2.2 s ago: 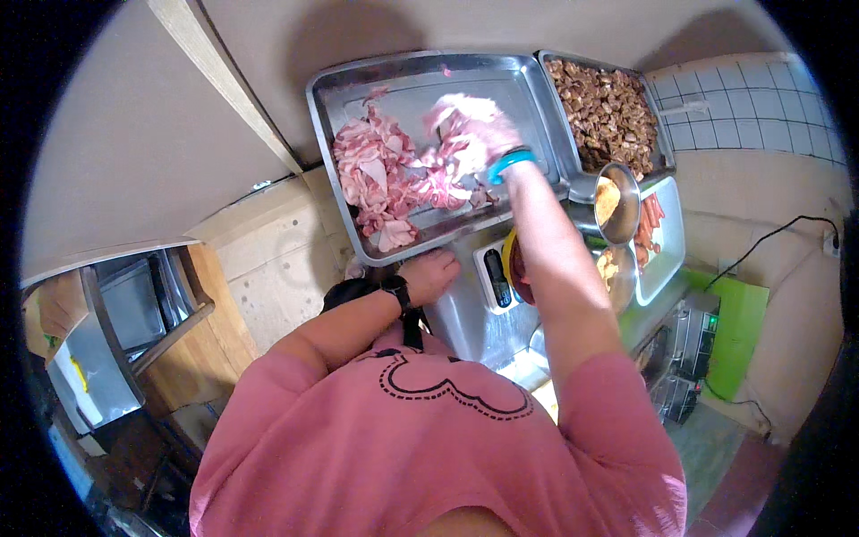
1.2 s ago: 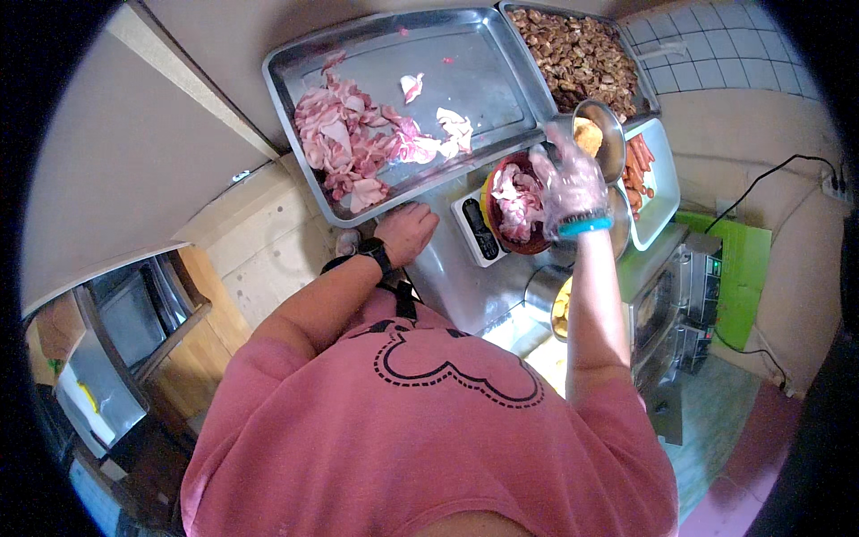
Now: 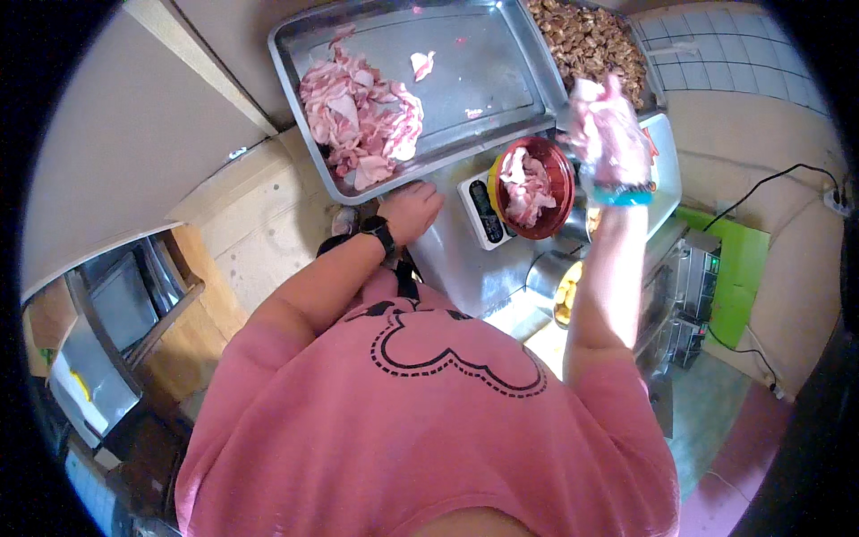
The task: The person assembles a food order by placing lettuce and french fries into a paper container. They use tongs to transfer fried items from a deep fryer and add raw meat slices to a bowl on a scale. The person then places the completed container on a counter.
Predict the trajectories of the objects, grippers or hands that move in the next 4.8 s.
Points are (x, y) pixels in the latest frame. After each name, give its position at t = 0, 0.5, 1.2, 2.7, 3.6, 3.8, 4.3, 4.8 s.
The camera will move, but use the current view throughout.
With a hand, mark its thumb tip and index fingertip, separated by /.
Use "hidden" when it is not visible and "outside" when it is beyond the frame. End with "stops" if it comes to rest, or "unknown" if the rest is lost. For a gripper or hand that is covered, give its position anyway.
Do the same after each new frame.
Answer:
small handful of raw meat slices: (588, 118) (591, 193) (559, 197) hidden hidden hidden hidden hidden
left hand: (435, 213)/(439, 203) (437, 209)/(437, 203) (436, 208)/(436, 204) (436, 206)/(435, 203) (451, 205)/(450, 202) (452, 204)/(452, 197) (437, 206)/(439, 200) (440, 211)/(439, 204)
right hand: (596, 110)/(596, 83) (594, 182)/(587, 184) (595, 191)/(580, 173) (590, 197)/(580, 189) (568, 194)/(566, 182) (569, 184)/(567, 173) (556, 181)/(557, 168) (454, 105)/(454, 90)

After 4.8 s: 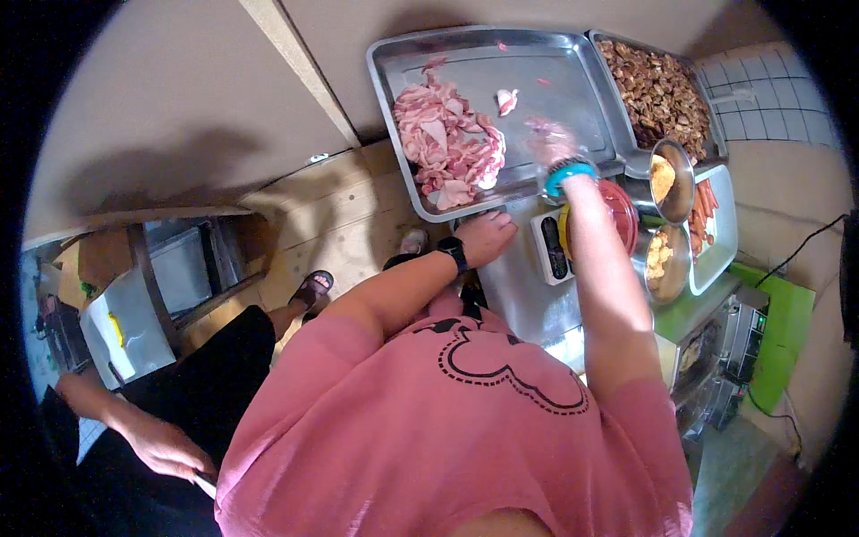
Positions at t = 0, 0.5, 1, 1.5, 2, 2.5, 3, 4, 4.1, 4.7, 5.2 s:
left hand: (508, 241)/(507, 234) (508, 243)/(511, 236) (502, 248)/(508, 242) (499, 248)/(504, 245) (498, 245)/(507, 234) (505, 235)/(504, 230) (510, 235)/(509, 232) (504, 238)/(505, 233) (504, 238)/(505, 233) (515, 302)/(514, 298) (544, 350)/(550, 346)
right hand: (528, 140)/(528, 126) (564, 135)/(569, 133) (541, 144)/(546, 140) (598, 246)/(606, 232) (542, 256)/(559, 240) (529, 317)/(550, 306) (495, 371)/(513, 361) (556, 346)/(571, 336) (558, 348)/(574, 338) (579, 407)/(592, 403) (593, 431)/(601, 429)

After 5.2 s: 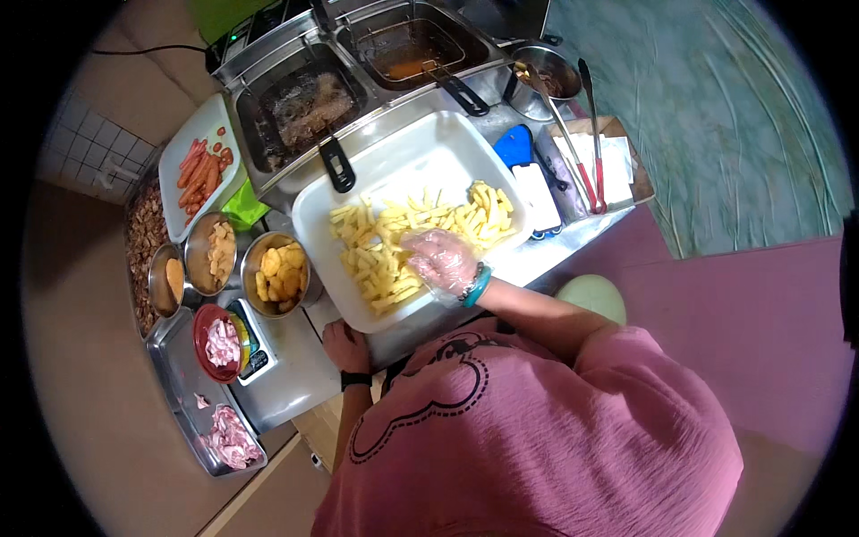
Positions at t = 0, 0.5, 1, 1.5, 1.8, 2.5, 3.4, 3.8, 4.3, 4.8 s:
red-handled metal tongs: (581, 141) (581, 141) (581, 141) (581, 141) (581, 141) (581, 141) (581, 141) (581, 141) (575, 119) (566, 108)
right hand: (411, 259)/(407, 243) (415, 284)/(400, 269) (413, 276)/(402, 263) (388, 197)/(377, 200) (328, 141)/(323, 153) (331, 152)/(320, 161) (454, 95)/(441, 95) (458, 93)/(444, 103) (579, 147)/(605, 128) (585, 151)/(603, 129)

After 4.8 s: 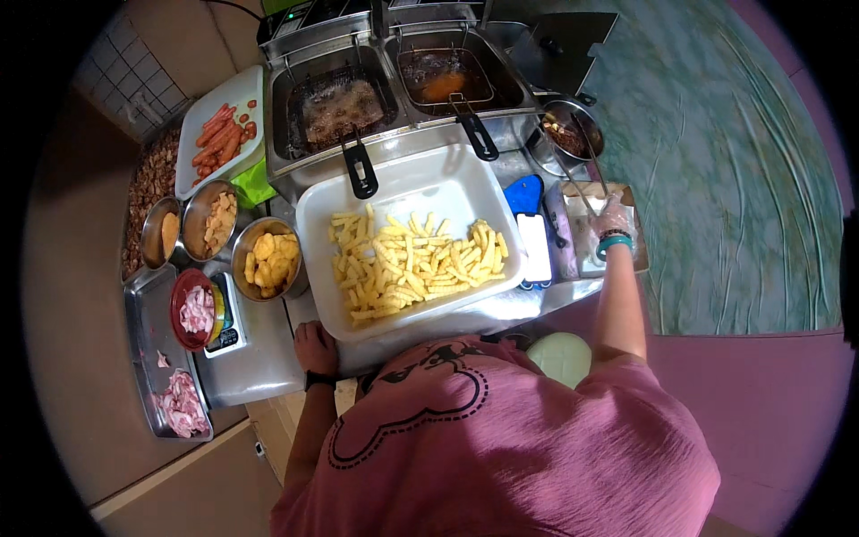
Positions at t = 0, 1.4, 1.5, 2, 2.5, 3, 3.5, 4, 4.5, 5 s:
black-handled fryer basket with a breaded patty: (443, 77) (443, 77) (443, 77) (445, 75) (456, 37) (454, 48) (447, 54) (458, 58) (456, 58) (448, 55)
red-handled metal tongs: (582, 168) (600, 158) (594, 152) (605, 162) stops
right hand: (591, 214)/(614, 195) (605, 147)/(615, 148) (598, 136)/(608, 138) (475, 121)/(459, 130) (494, 129)/(478, 128) (484, 126)/(468, 127) (489, 123)/(472, 127) (491, 128)/(475, 132) (494, 125)/(476, 129) (486, 131)/(468, 133)

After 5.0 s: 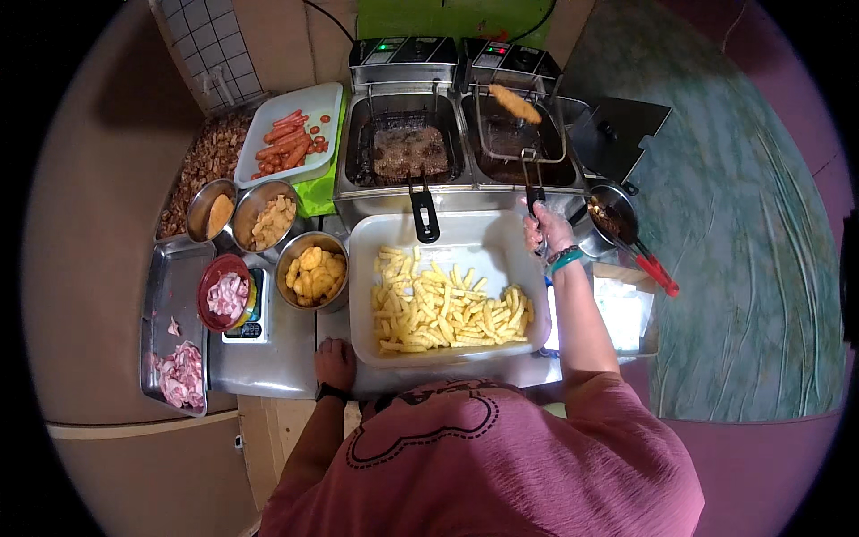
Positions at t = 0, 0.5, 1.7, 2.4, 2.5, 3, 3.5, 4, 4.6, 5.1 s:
black-handled fryer basket with a breaded patty: (518, 126) (517, 140) (508, 148) stops
brown paper container with lettuce: hidden hidden outside outside outside outside hidden (220, 419) (375, 325) (376, 323)
left hand: (347, 348)/(343, 348) (348, 348)/(343, 348) (361, 335)/(353, 334) outside outside outside outside (281, 468)/(275, 462) (366, 398)/(364, 382) (341, 384)/(308, 357)
right hand: (537, 204)/(522, 203) (536, 196)/(523, 200) (423, 327)/(416, 316) (410, 314)/(415, 297) (413, 313)/(420, 298) (424, 304)/(433, 290) (448, 296)/(452, 288) (419, 317)/(416, 295) (440, 312)/(431, 296) (431, 343)/(434, 308)

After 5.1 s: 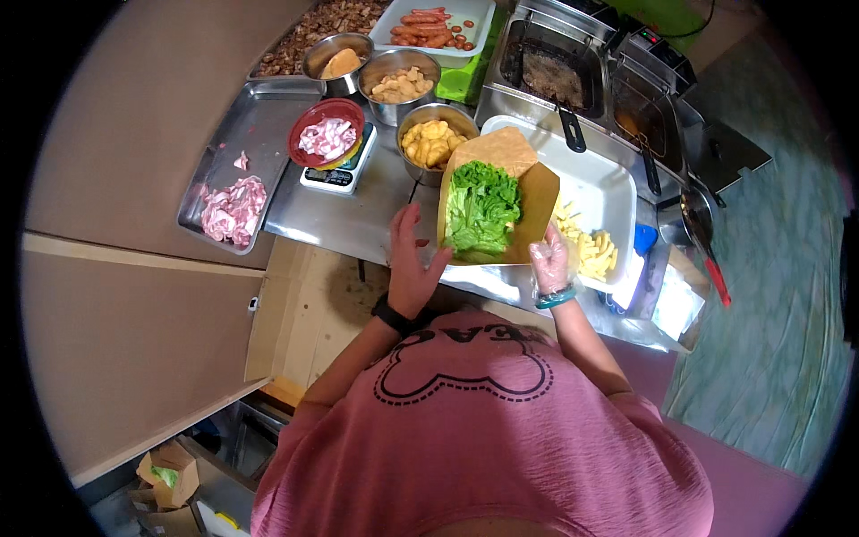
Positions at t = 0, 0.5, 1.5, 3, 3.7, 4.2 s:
brown paper container with lettuce: (494, 204) (486, 208) (490, 224) (482, 220) stops
small lettuce leaf: hidden hidden hidden (484, 254) (497, 233) (620, 214)
left hand: (443, 247)/(419, 209) (443, 243)/(445, 225) (435, 266)/(433, 227) (431, 251)/(421, 208) (436, 243)/(427, 203) (427, 242)/(438, 230)
right hand: (529, 246)/(542, 216) (524, 253)/(532, 226) (471, 237)/(475, 235) (501, 264)/(493, 253) (514, 243)/(516, 213) (643, 223)/(644, 211)

